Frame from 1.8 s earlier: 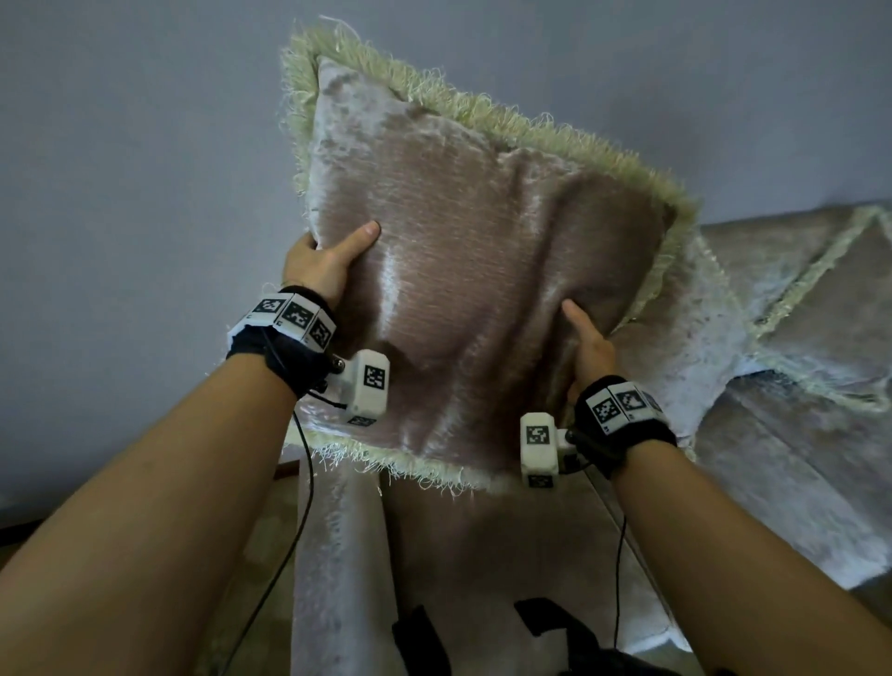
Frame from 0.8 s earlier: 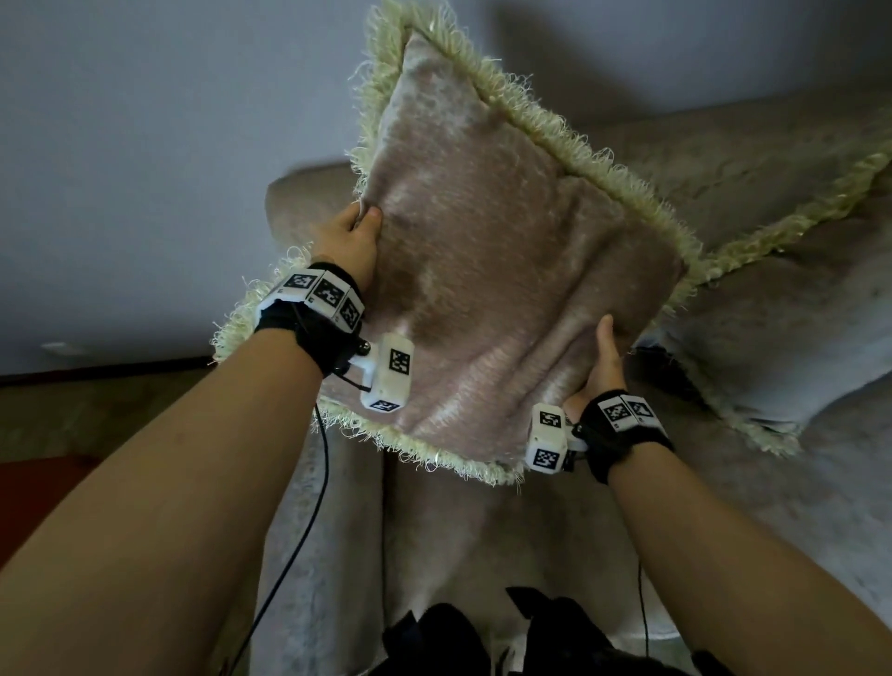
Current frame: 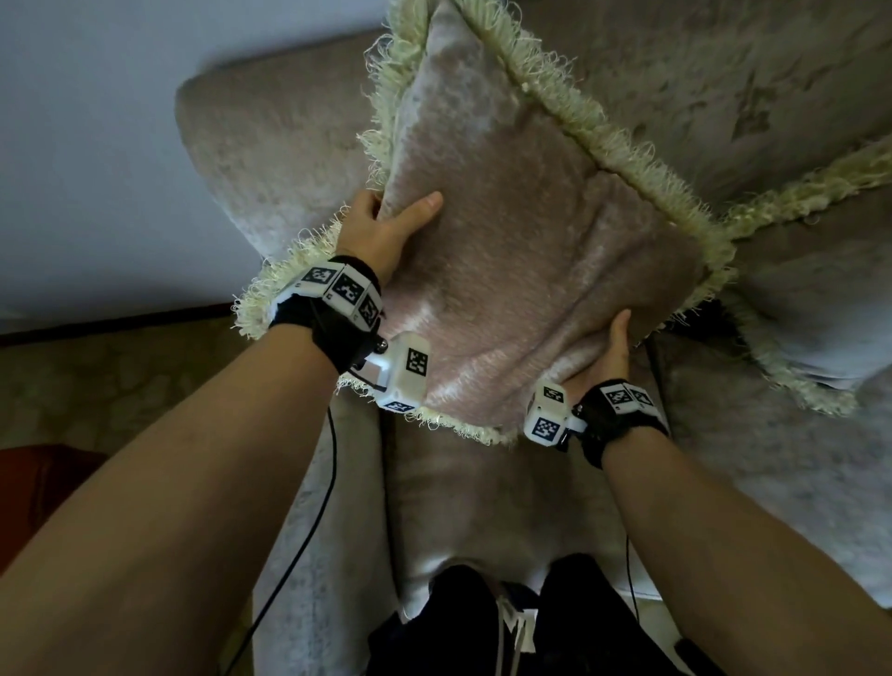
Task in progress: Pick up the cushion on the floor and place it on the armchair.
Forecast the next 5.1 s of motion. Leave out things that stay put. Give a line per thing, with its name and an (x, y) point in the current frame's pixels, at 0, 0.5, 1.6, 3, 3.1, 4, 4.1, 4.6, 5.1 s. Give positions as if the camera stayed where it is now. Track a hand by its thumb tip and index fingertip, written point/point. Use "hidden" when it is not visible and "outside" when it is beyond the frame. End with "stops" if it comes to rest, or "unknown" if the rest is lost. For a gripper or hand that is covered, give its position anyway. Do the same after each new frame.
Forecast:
mauve velvet fringed cushion: (502, 237) (499, 252) (490, 539) hidden hidden hidden hidden hidden hidden
left hand: (445, 195)/(413, 198) (467, 247)/(391, 222) unknown
right hand: (616, 298)/(550, 337) (589, 289)/(569, 326) (805, 115)/(721, 139) unknown

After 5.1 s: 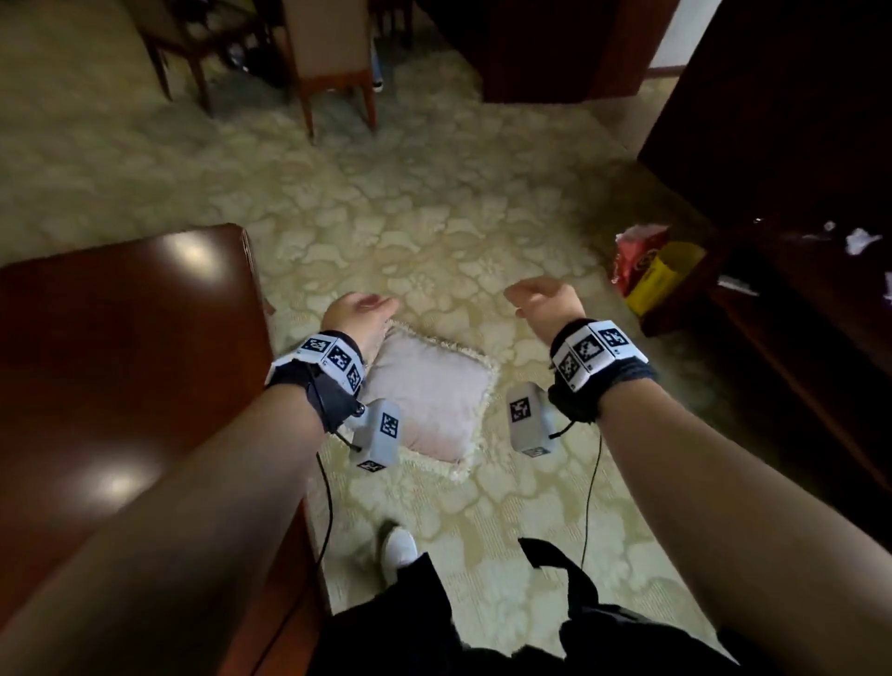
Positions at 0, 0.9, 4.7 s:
left hand: (400, 299)/(392, 311) (380, 315)/(372, 334) unknown
right hand: (508, 289)/(503, 289) (441, 272)/(445, 271) unknown

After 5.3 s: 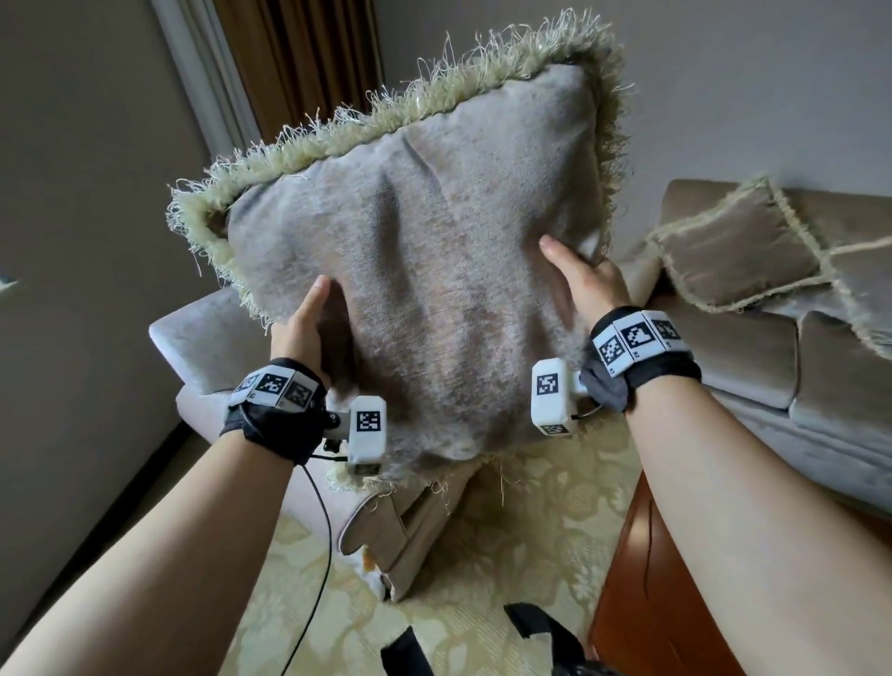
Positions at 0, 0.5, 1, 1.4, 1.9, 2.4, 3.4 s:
grey-mauve velvet fringed cushion: (432, 272) (400, 227) (384, 209) (348, 208) (300, 240) (299, 275) (318, 317)
left hand: (326, 279)/(326, 294) (324, 233)/(320, 251) (330, 214)/(326, 239) (309, 217)/(304, 250) (271, 264)/(284, 307) (287, 304)/(313, 345) (312, 331)/(323, 356)
right hand: (545, 235)/(553, 270) (461, 192)/(472, 220) (428, 176)/(439, 196) (381, 167)/(393, 189) (325, 199)/(336, 209) (309, 239)/(317, 249) (323, 292)/(331, 295)

